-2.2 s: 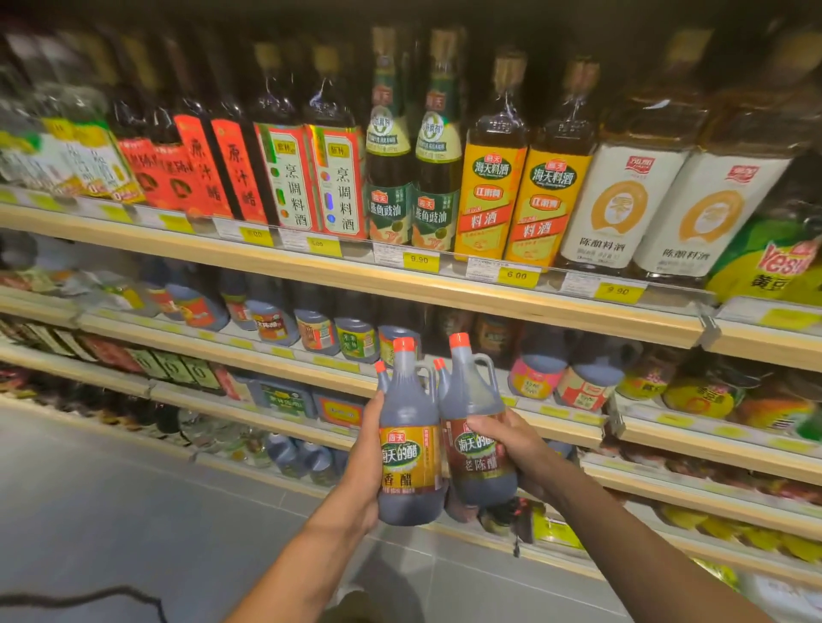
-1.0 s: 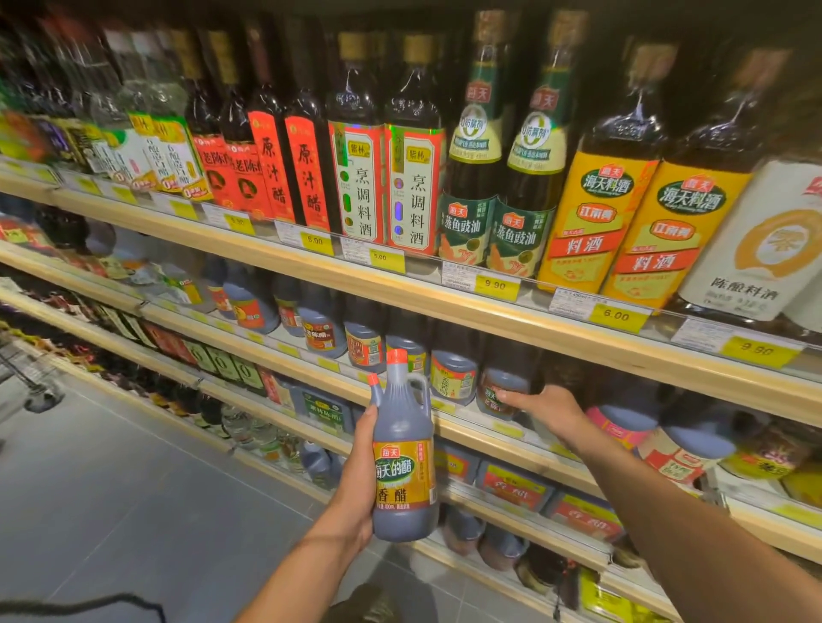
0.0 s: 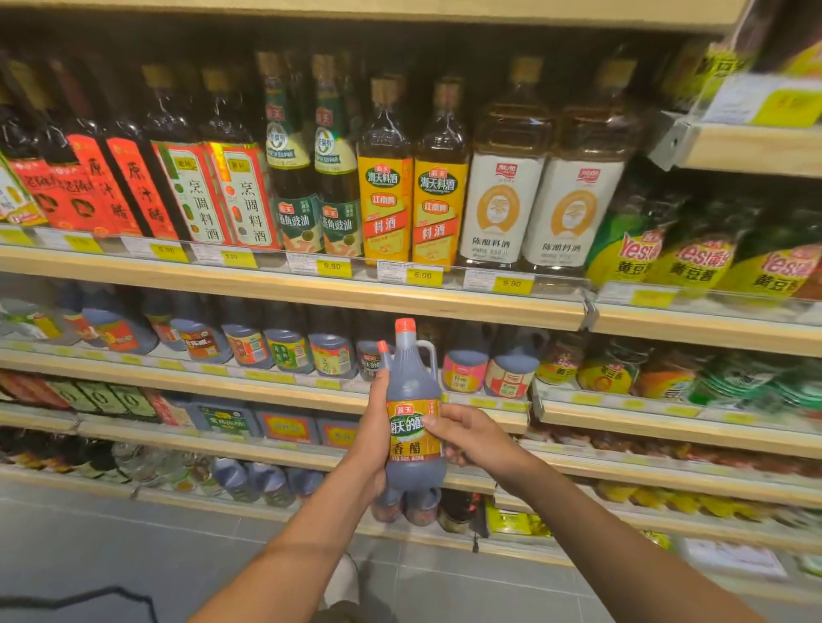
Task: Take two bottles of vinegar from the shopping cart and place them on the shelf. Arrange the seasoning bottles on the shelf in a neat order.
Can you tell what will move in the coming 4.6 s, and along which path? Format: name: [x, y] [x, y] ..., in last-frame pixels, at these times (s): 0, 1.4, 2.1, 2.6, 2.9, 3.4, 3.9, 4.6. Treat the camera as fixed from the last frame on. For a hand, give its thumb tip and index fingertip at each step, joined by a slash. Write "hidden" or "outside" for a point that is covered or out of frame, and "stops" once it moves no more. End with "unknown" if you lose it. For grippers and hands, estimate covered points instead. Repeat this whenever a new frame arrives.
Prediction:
vinegar jug with yellow-orange label: [414, 416] [419, 359] stops
left hand: [392, 368]/[433, 398] [395, 353]/[403, 340] [396, 372]/[402, 352] [399, 380]/[403, 352] [403, 382]/[399, 358] [385, 382]/[384, 358] [360, 357]/[378, 363] [391, 346]/[399, 352]
right hand: [422, 415]/[417, 421] [403, 367]/[433, 351] [414, 369]/[436, 361] [425, 366]/[437, 359] [426, 372]/[440, 358] [420, 376]/[436, 346] [414, 357]/[435, 343] [422, 337]/[410, 347]

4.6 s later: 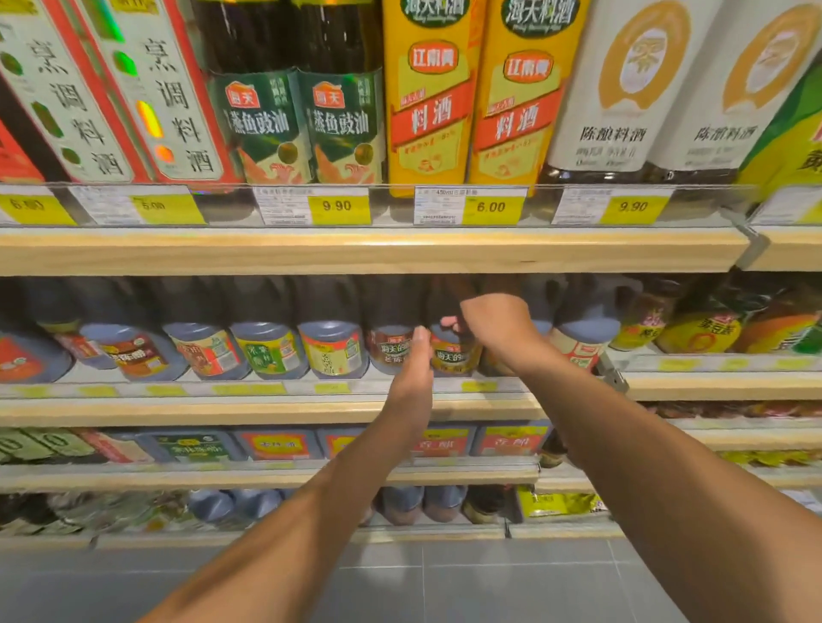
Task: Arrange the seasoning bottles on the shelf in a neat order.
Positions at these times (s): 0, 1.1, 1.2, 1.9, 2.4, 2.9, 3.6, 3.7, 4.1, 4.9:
vinegar jug with maroon and green label: [394, 329] [394, 329] [394, 329] [397, 320] [404, 328] [407, 348] stops
vinegar jug with pale yellow label: [333, 331] [333, 331] [333, 331] [333, 331] [333, 331] [318, 333] [314, 334] [313, 334] [270, 332] [270, 332]
vinegar jug with green label: [267, 334] [267, 334] [267, 334] [267, 334] [267, 334] [267, 334] [267, 334] [267, 334] [242, 341] [210, 345]
left hand: [420, 327]/[425, 333] [417, 341]/[434, 335] [408, 345]/[423, 338] [384, 386]/[369, 341] [376, 392]/[367, 348] [309, 387]/[296, 345] [299, 399]/[291, 351] [283, 398]/[280, 353] [233, 392]/[229, 349] [203, 409]/[202, 365]
right hand: [462, 308]/[449, 325] [454, 284]/[462, 310] [446, 276]/[461, 304] [386, 285]/[383, 287] [387, 268]/[391, 287] [308, 269]/[325, 316] [301, 267]/[305, 281] [300, 273]/[312, 304] [228, 280]/[228, 299] [224, 283]/[248, 309]

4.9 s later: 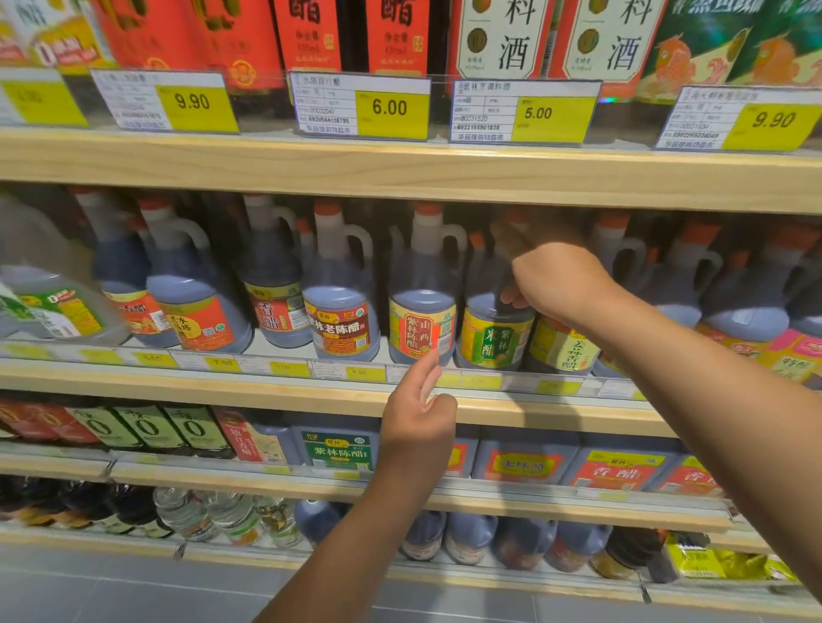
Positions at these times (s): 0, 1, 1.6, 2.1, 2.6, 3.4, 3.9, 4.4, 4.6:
vinegar jug with green label: [496, 311] [428, 286] stops
vinegar jug with red and cream label: [423, 298] [423, 301] [422, 316] stops
vinegar jug with red label and yellow band: [276, 283] [276, 283] [276, 283] [276, 283] [276, 283] [272, 282] [265, 293] [204, 283] [204, 283]
left hand: [440, 395]/[434, 344] [405, 370]/[396, 315] [315, 349]/[302, 298] [318, 361]/[318, 305] [281, 355]/[271, 305] [257, 345]/[263, 297] [260, 365]/[257, 310] [155, 376]/[171, 309] [33, 348]/[75, 303]
right hand: [497, 244]/[505, 279] [434, 255]/[426, 287] [339, 243]/[338, 283] [343, 222]/[351, 245] [293, 227]/[330, 259] [267, 249]/[273, 256] [290, 250]/[268, 263] [172, 254]/[234, 245] [105, 289]/[223, 244]

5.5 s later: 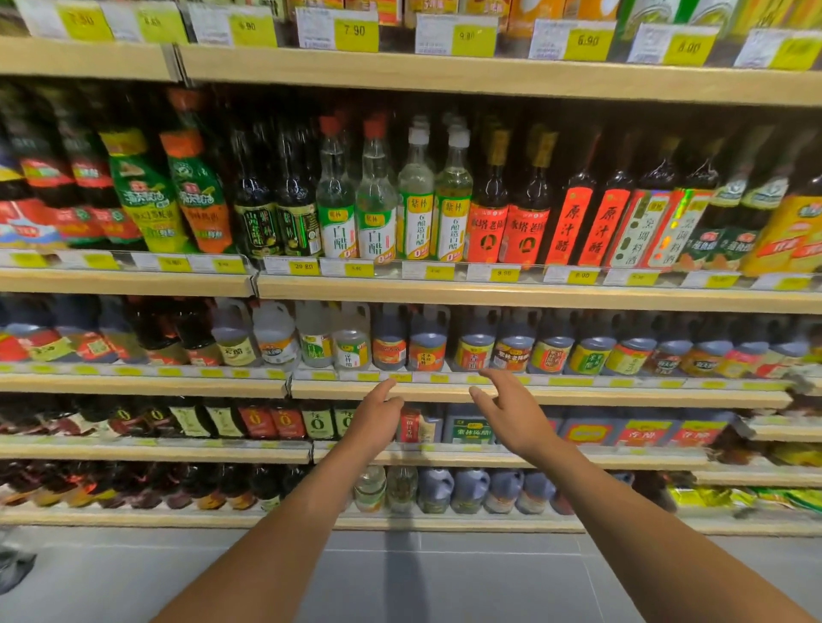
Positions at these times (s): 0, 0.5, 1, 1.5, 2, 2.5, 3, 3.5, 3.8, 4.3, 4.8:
left hand: [396, 394]/[394, 375] [414, 374]/[413, 367] [412, 371]/[408, 349] [416, 362]/[408, 341] [427, 368]/[419, 345] [390, 367]/[388, 344] [385, 366]/[379, 340] [392, 373]/[388, 348] [382, 373]/[376, 350] [347, 368]/[340, 346] [340, 368]/[334, 341]
right hand: [469, 387]/[477, 368] [453, 358]/[460, 341] [441, 337]/[448, 328] [437, 321]/[439, 337] [444, 325]/[449, 336] [409, 317]/[414, 331] [388, 312]/[386, 323] [398, 330]/[407, 330] [398, 322]/[399, 338] [385, 313]/[396, 329] [363, 323]/[367, 341]

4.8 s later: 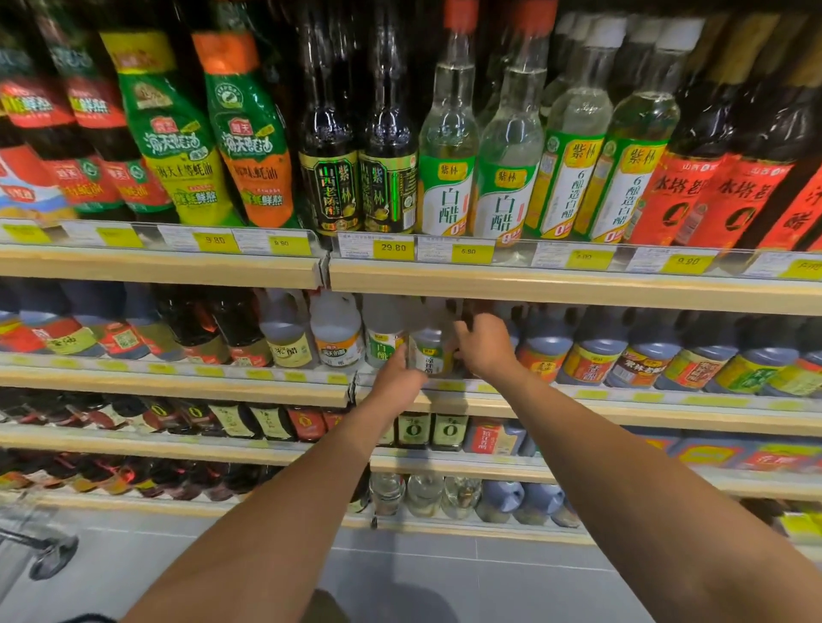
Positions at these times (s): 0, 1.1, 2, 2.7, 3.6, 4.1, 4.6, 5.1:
clear white vinegar jug with yellow cap: [432, 342] [448, 322] [443, 340] stops
left hand: [423, 379]/[411, 341] [378, 376]/[377, 345] [380, 380]/[375, 345] [385, 395]/[368, 363] [284, 439]/[264, 406] [98, 475]/[86, 433] [165, 414]/[158, 379] [263, 367]/[261, 340]
right hand: [456, 322]/[460, 345] [394, 322]/[412, 326] [390, 316]/[399, 319] [397, 331]/[415, 341] [343, 412]/[360, 360] [199, 435]/[224, 379] [227, 372]/[256, 329] [327, 323]/[342, 312]

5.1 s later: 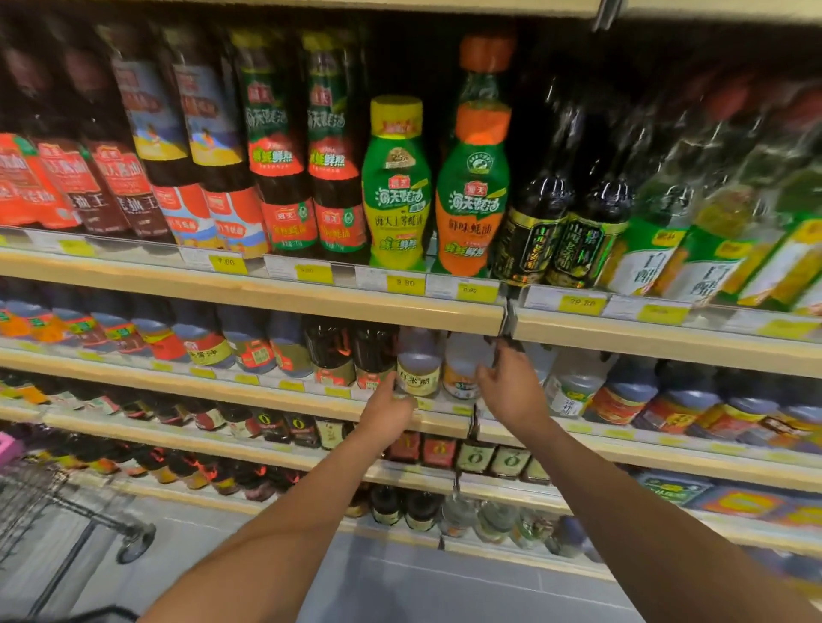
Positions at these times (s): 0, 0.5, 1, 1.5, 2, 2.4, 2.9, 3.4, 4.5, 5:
soy sauce jug with yellow-green label: [203, 337] [203, 337] [203, 337] [203, 337] [203, 337] [203, 337] [203, 337] [194, 334] [124, 330] hidden
left hand: [411, 399]/[401, 369] [417, 403]/[416, 362] [378, 394]/[365, 361] [192, 443]/[190, 398] [36, 463]/[38, 416] [57, 413]/[67, 377] [136, 364]/[151, 338] [169, 368]/[182, 337] [93, 374]/[107, 339] [71, 364]/[83, 336]
right hand: [480, 362]/[489, 350] [475, 370]/[489, 342] [452, 381]/[472, 351] [302, 413]/[329, 380] [140, 420]/[166, 378] [140, 358]/[169, 323] [169, 318]/[175, 336] [180, 309]/[193, 328] [131, 311]/[128, 324] [105, 308]/[109, 326]

